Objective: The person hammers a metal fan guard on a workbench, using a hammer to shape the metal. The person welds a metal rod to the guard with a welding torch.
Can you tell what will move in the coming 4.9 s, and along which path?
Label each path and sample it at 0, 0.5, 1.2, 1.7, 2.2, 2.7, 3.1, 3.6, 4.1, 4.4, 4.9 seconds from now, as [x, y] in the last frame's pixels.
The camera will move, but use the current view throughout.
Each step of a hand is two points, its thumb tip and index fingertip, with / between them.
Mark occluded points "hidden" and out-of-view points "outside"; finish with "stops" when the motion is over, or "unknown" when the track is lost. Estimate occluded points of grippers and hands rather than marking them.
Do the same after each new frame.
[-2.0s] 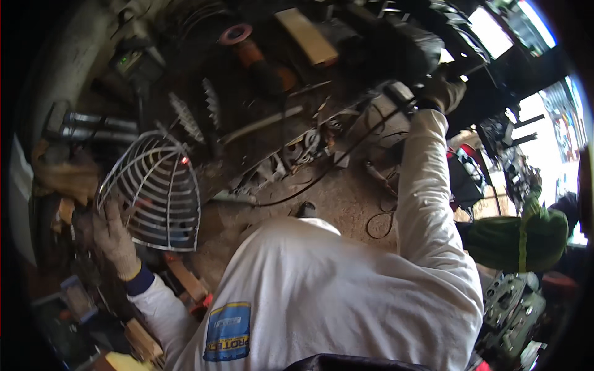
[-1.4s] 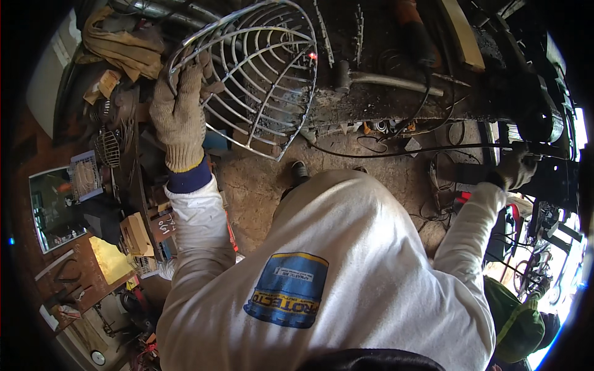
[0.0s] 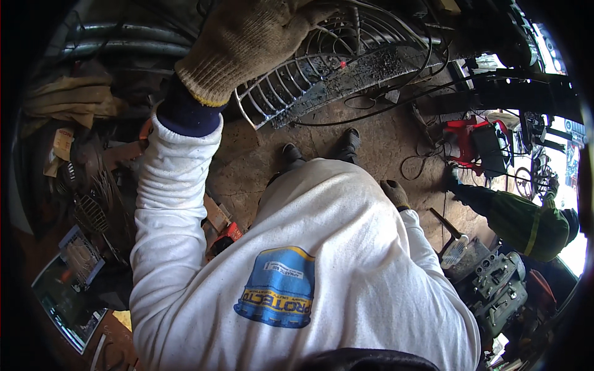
wire fan guard: [316, 54] [282, 61] [280, 60] [270, 57] [307, 46] [295, 51] [293, 43] [310, 41] stops
steel hammer with cylindrical head: [379, 36] [379, 36] [394, 39] [438, 7] [390, 111] [348, 100] [374, 94] [339, 105] [354, 103] [376, 98] [367, 109]
left hand: [326, 7]/outside [245, 14]/outside [241, 14]/outside [243, 9]/outside outside outside outside outside outside outside outside
right hand: [381, 180]/[386, 181] [394, 120]/[400, 110] [358, 47]/[349, 26] [428, 13]/outside [380, 118]/[375, 112] [345, 127]/[346, 121] [360, 118]/[350, 117] [350, 126]/[349, 120] [352, 123]/[350, 127] [367, 121]/[358, 117] [353, 127]/[345, 121]

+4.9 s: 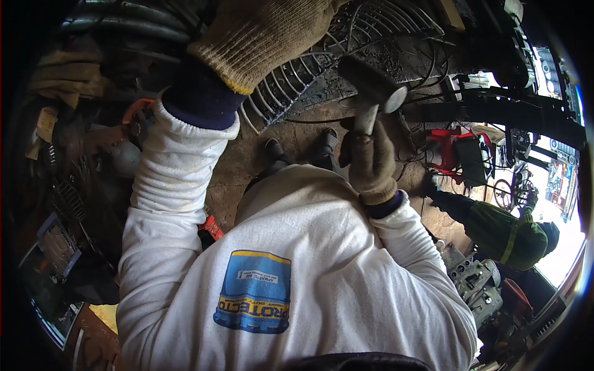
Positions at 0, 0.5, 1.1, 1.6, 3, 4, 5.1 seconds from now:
wire fan guard: [327, 45] [328, 44] [322, 47] [319, 49] [317, 51] [307, 50] [312, 47]
steel hammer with cylindrical head: [367, 113] [337, 114] [361, 103] [364, 108] [358, 114] [335, 114] [334, 123]
right hand: [353, 130]/[344, 123] [338, 133]/[339, 136] [358, 129]/[344, 127] [357, 136]/[344, 140] [349, 138]/[340, 138] [336, 138]/[338, 137] [337, 137]/[337, 139]

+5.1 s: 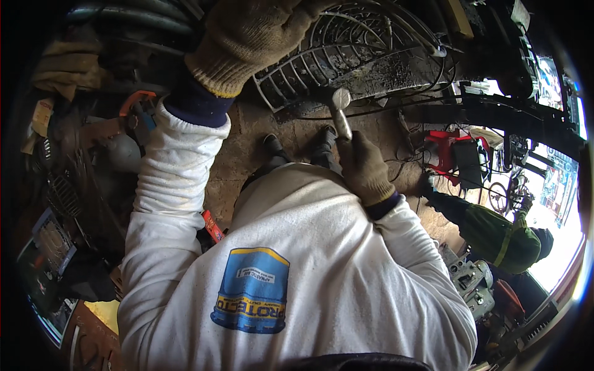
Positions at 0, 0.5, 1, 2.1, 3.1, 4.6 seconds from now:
wire fan guard: [334, 48] [336, 51] [335, 52] [344, 58] [341, 63] [360, 63]
steel hammer with cylindrical head: [342, 123] [345, 122] [353, 114] [335, 126] [357, 129] [412, 123]
left hand: outside outside outside [320, 4]/outside [318, 1]/outside [322, 15]/outside
right hand: [344, 137]/[344, 139] [344, 142]/[346, 141] [348, 139]/[345, 141] [341, 143]/[342, 145] [352, 151]/[353, 153] [399, 135]/[394, 142]

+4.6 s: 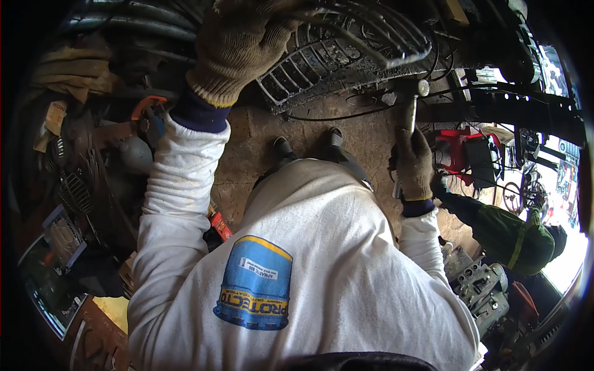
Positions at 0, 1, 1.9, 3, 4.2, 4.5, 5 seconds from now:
wire fan guard: [336, 48] [326, 49] [303, 63] [313, 54] [297, 53] stops
steel hammer with cylindrical head: [411, 115] [376, 106] [349, 109] [366, 87] [332, 106] [334, 109] [339, 102]
left hand: [296, 9]/outside outside outside [272, 3]/outside outside outside outside
right hand: [398, 128]/[395, 136] [377, 129]/[376, 116] [346, 132]/[347, 118] [358, 114]/[362, 113] [337, 126]/[345, 119] [338, 126]/[351, 125] [341, 128]/[350, 122]

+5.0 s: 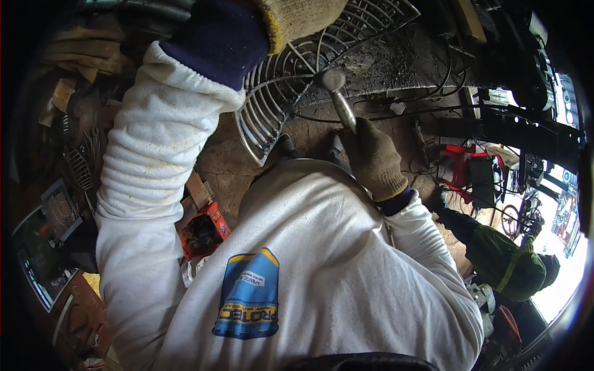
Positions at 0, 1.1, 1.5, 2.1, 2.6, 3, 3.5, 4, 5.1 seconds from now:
wire fan guard: [304, 58] [310, 64] [294, 65] [295, 67] [273, 71] [272, 70] [266, 75] [269, 68] [304, 61]
steel hammer with cylindrical head: [343, 109] [408, 102] [412, 62] [422, 53] [413, 50] stops
pointed chipping hammer: hidden hidden hidden [472, 41] [469, 29] [455, 35] [476, 35] [523, 89] [418, 138]
left hand: outside outside [282, 5]/outside [277, 8]/outside [235, 28]/[246, 10] [237, 30]/[241, 13] [232, 27]/[246, 7] [225, 24]/[246, 2] [292, 6]/outside
right hand: [341, 136]/[352, 131] [395, 119]/[397, 126] [406, 79]/[413, 73] [414, 73]/[419, 63] [457, 33]/[455, 34] [452, 54]/[444, 43] [473, 53]/[472, 39] [510, 82]/[515, 72] [395, 145]/[377, 125]

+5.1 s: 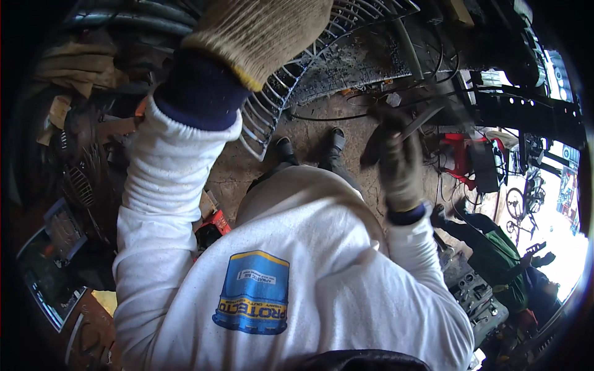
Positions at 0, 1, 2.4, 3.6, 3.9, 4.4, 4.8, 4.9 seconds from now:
wire fan guard: [302, 54] [298, 52] [291, 51] [284, 48] [280, 52] [280, 51] [276, 55] [276, 56]
pointed chipping hammer: [422, 119] [353, 91] [347, 105] [362, 84] [374, 76] [366, 87] [353, 92] [375, 81]
left hand: [285, 1]/outside outside outside outside outside outside outside outside
right hand: [400, 129]/[379, 113] [354, 110]/[343, 107] [349, 129]/[333, 126] [352, 129]/[353, 101] [367, 123]/[371, 94] [370, 126]/[374, 94] [360, 133]/[361, 103] [367, 128]/[370, 98]

